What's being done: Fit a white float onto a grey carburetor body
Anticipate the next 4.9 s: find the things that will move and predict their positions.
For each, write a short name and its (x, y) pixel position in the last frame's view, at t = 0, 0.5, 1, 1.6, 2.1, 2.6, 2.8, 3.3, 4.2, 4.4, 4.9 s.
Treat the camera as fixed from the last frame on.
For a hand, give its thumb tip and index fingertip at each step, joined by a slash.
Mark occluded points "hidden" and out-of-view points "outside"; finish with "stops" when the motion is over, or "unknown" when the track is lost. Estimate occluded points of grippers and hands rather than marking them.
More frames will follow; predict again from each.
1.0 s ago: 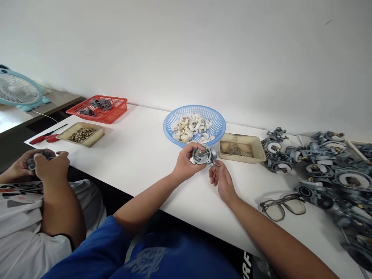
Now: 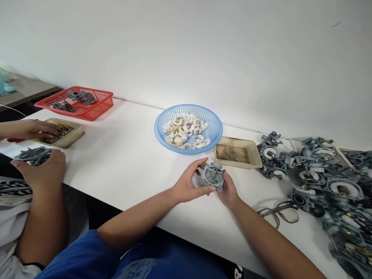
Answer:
grey carburetor body: (213, 176) (207, 183) (198, 175) (208, 180) (204, 179) (210, 187) (212, 193) (213, 193) (211, 188) (209, 186) (210, 185)
white horseshoe-shaped float: hidden hidden hidden hidden hidden hidden hidden hidden (198, 136) (208, 152) (227, 172)
left hand: (214, 192)/(207, 158) (217, 202)/(208, 172) (212, 190)/(192, 161) (211, 202)/(208, 158) (214, 196)/(210, 170) (221, 208)/(213, 179) (219, 215)/(215, 185) (218, 212)/(217, 179) (219, 211)/(215, 173) (219, 208)/(216, 172) (220, 206)/(215, 171)
right hand: (213, 170)/(204, 170) (224, 168)/(196, 177) (195, 188)/(199, 175) (202, 189)/(208, 177) (210, 182)/(205, 175) (227, 163)/(224, 160) (224, 144)/(219, 143) (198, 138)/(202, 134) (199, 135)/(194, 128) (215, 150)/(204, 141) (233, 169)/(226, 163)

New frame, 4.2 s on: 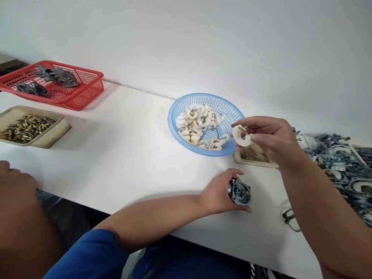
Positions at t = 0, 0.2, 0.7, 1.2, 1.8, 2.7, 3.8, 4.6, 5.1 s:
grey carburetor body: (239, 192) (239, 191) (239, 189) (239, 189) (237, 190) (237, 187) stops
white horseshoe-shaped float: (241, 137) (276, 164) (279, 181) (257, 175) (242, 182) (243, 182) (241, 181) (241, 179) (242, 183)
left hand: (255, 219)/(242, 174) (257, 217)/(244, 174) (257, 214)/(242, 173) (257, 214)/(242, 174) (254, 205)/(239, 172) (254, 204)/(242, 174) (250, 199)/(237, 170) (247, 195)/(239, 172) (245, 196)/(244, 181)
right hand: (245, 137)/(235, 126) (295, 163)/(262, 147) (295, 181)/(271, 169) (265, 179)/(253, 166) (244, 187)/(247, 180) (252, 186)/(245, 183) (239, 191)/(241, 179) (233, 188)/(243, 180) (230, 190)/(240, 179)

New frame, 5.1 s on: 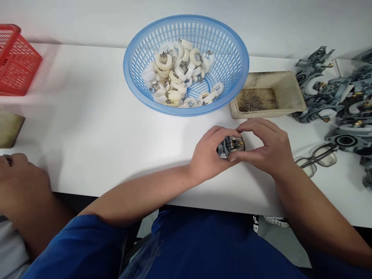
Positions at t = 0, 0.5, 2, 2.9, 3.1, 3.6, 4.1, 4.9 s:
white horseshoe-shaped float: (238, 143) (235, 141) (239, 135) (243, 136) (243, 136) (243, 137) (239, 138) (236, 140)
left hand: (243, 156)/(241, 139) (249, 153)/(232, 134) (233, 147)/(232, 132) (237, 155)/(238, 132) (242, 158)/(239, 134) (237, 151)/(240, 135) (243, 158)/(238, 137) (240, 165)/(224, 140)
right hand: (223, 153)/(236, 138) (236, 146)/(231, 132) (244, 146)/(240, 123) (238, 151)/(227, 127) (241, 150)/(231, 121) (238, 148)/(225, 125) (240, 152)/(224, 130) (243, 149)/(236, 126)

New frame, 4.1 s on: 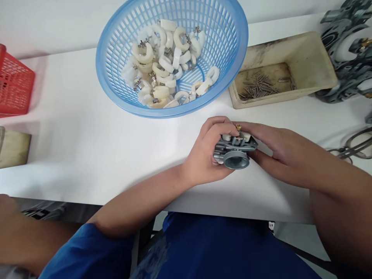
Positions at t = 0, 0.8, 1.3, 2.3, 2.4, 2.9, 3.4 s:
grey carburetor body: (235, 150) (232, 156) (231, 155) (225, 149) (224, 148) (226, 156) (231, 155)
white horseshoe-shaped float: (241, 136) (236, 140) (236, 141) (225, 134) (224, 134) (225, 141) (231, 139)
left hand: (247, 161)/(238, 137) (242, 173)/(221, 141) (248, 175)/(223, 141) (248, 160)/(218, 139) (247, 158)/(218, 139) (249, 161)/(220, 144) (260, 174)/(223, 143)
right hand: (244, 152)/(222, 128) (245, 151)/(231, 125) (244, 148)/(232, 128) (239, 142)/(232, 124) (243, 137)/(237, 119) (334, 63)/(330, 42) (244, 76)/(257, 78)

